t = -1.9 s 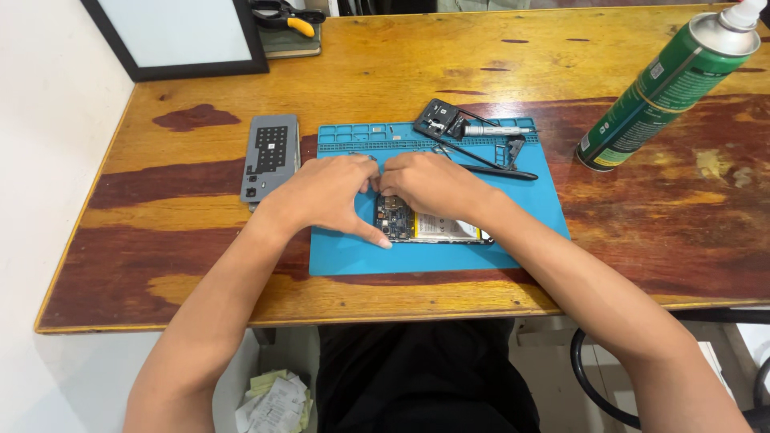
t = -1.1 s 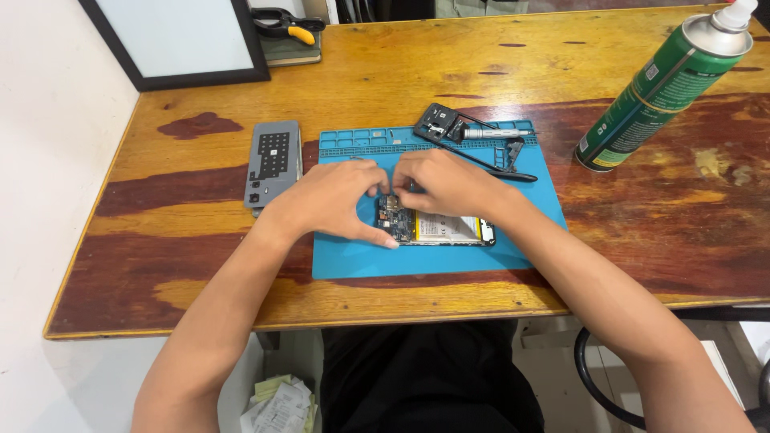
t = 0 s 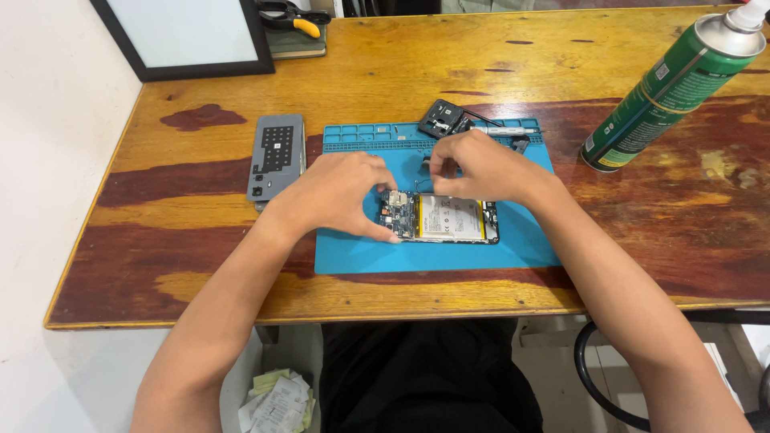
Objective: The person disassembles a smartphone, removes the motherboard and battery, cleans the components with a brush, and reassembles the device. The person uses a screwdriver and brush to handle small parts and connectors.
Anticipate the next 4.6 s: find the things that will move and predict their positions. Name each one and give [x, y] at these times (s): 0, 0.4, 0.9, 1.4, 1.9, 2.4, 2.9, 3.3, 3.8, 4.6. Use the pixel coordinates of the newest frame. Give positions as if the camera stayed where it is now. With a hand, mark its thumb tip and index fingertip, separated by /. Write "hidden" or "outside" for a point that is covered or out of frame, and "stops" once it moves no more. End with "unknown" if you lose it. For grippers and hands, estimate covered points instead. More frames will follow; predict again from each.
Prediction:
phone motherboard: [398, 214] [396, 195] [409, 152] [406, 137] [386, 123] [386, 122] [386, 130] [388, 130] [392, 131] [372, 120]
black cleaning brush: [472, 167] [472, 167] [472, 167] [472, 167] [472, 167] [458, 121] [442, 137] [425, 150] [441, 144] [456, 126]
left hand: [394, 244]/[388, 190] [392, 200]/[391, 178] [390, 168]/[383, 167] [405, 149]/[397, 133] [377, 126]/[380, 130] [373, 125]/[380, 133] [374, 129]/[382, 129] [375, 128]/[381, 135] [378, 129]/[383, 139] [353, 116]/[365, 124]
right hand: [440, 188]/[443, 176] [439, 184]/[440, 176] [433, 141]/[423, 150] [422, 143]/[422, 151] [473, 165]/[485, 151] [471, 125]/[479, 113] [453, 132]/[458, 127] [447, 145]/[452, 143] [459, 138]/[464, 136] [473, 121]/[475, 125]

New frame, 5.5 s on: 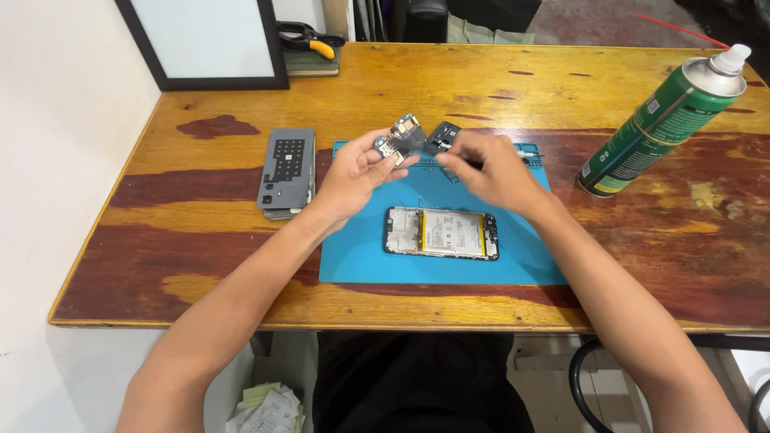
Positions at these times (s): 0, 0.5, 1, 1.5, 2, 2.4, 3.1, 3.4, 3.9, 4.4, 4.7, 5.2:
phone motherboard: [402, 138] [403, 141] [398, 134] [399, 132] [398, 133] [389, 127] [360, 149] [359, 156] [367, 162] [373, 165] stops
black cleaning brush: [450, 153] [449, 153] [440, 151] [444, 150] [433, 164] [488, 105] [476, 118] [462, 127] [419, 162] [424, 174] [431, 179] [431, 174]
left hand: [395, 157]/[405, 131] [400, 164]/[409, 133] [374, 131]/[401, 131] [377, 131]/[403, 130] [373, 129]/[400, 127] [366, 123]/[393, 120] [351, 113]/[369, 133] [330, 111]/[381, 143] [329, 110]/[407, 135] [344, 122]/[400, 145] stops
right hand: [440, 160]/[458, 165] [443, 160]/[461, 164] [438, 157]/[453, 161] [437, 161]/[457, 166] [429, 170]/[445, 172] [488, 109]/[507, 127] [475, 122]/[500, 136] [464, 130]/[484, 141] [424, 165]/[445, 175] [427, 177]/[455, 184] [433, 184]/[463, 184] [432, 179]/[462, 181]

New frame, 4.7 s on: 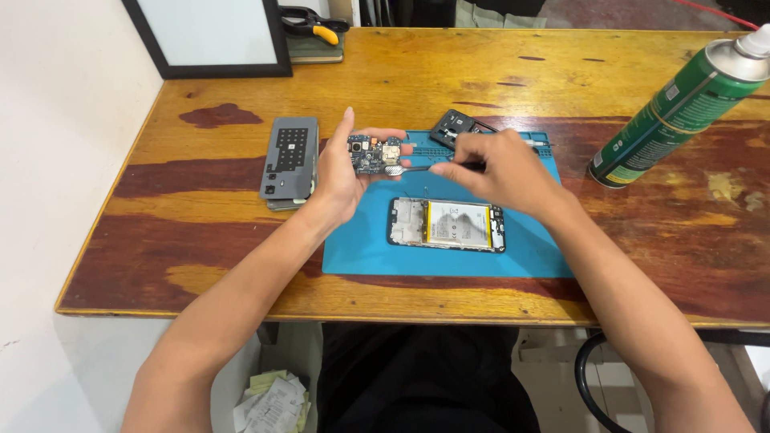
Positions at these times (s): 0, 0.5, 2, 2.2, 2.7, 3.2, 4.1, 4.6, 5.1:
black cleaning brush: [436, 168] [435, 164] [423, 160] [423, 157] [432, 148] [420, 155] [424, 153] [422, 153] [428, 150]
left hand: [346, 109]/[402, 134] [344, 109]/[401, 137] [353, 111]/[407, 146] [351, 109]/[408, 143] [353, 109]/[409, 138] [348, 108]/[422, 129] stops
right hand: [438, 174]/[468, 173] [437, 168]/[468, 171] [427, 169]/[451, 167] [424, 166]/[452, 168] [434, 153]/[466, 156] [424, 162]/[455, 161] [429, 159]/[457, 162] stops

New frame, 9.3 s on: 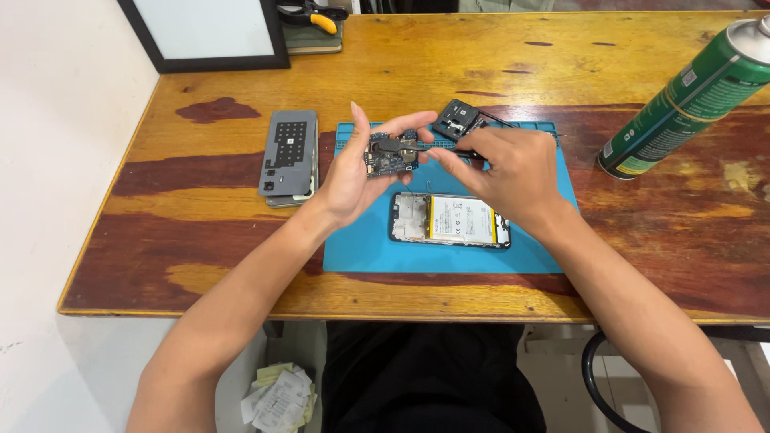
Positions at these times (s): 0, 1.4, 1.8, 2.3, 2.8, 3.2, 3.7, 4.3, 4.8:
phone motherboard: [392, 154] [387, 151] [382, 148] [378, 157] [376, 165] [382, 176] [390, 180] [392, 173] [385, 173]
black cleaning brush: [430, 149] [445, 139] [425, 156] [444, 214] [446, 202] [447, 192] [433, 196] [474, 182] [462, 196]
left hand: [351, 104]/[433, 118] [347, 106]/[412, 105] [341, 101]/[405, 105] [387, 120]/[395, 116] [401, 193]/[390, 136] [397, 220]/[406, 153] [406, 230]/[419, 150] [405, 223]/[420, 142] [403, 214]/[417, 148]
right hand: [435, 154]/[462, 152] [444, 143]/[477, 141] [430, 161]/[466, 161] [444, 217]/[483, 205] [444, 212]/[487, 198] [443, 197]/[485, 187] [434, 202]/[478, 189] [475, 191]/[516, 182] [459, 206]/[502, 192]

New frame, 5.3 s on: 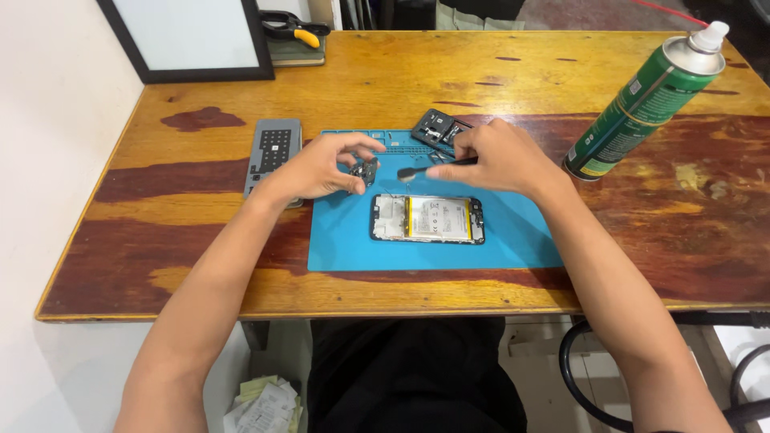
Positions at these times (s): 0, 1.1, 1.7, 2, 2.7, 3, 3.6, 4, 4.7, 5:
phone motherboard: [363, 171] [353, 182] [355, 197] [356, 204] stops
open phone body with battery: [427, 219] [430, 194] [407, 162] [401, 143] [403, 153] [405, 156] [411, 168] stops
black cleaning brush: [438, 167] [423, 171] [421, 137] [453, 118] [437, 133] [441, 134] [446, 144] [462, 147] [520, 124] [440, 169]
left hand: [369, 198]/[383, 152] [359, 230]/[368, 170] [407, 202]/[412, 172] [396, 164]/[402, 143] [393, 166]/[400, 135] [397, 172]/[397, 151] [407, 180]/[404, 160] [407, 183]/[409, 157] [404, 178]/[404, 157] [404, 177]/[405, 152]
right hand: [434, 180]/[475, 171] [433, 221]/[432, 168] [402, 187]/[426, 140] [430, 136]/[435, 126] [428, 141]/[432, 137] [438, 140]/[441, 146] [443, 144]/[466, 143] [456, 150]/[481, 145] [482, 148]/[500, 136] [435, 169]/[449, 160]

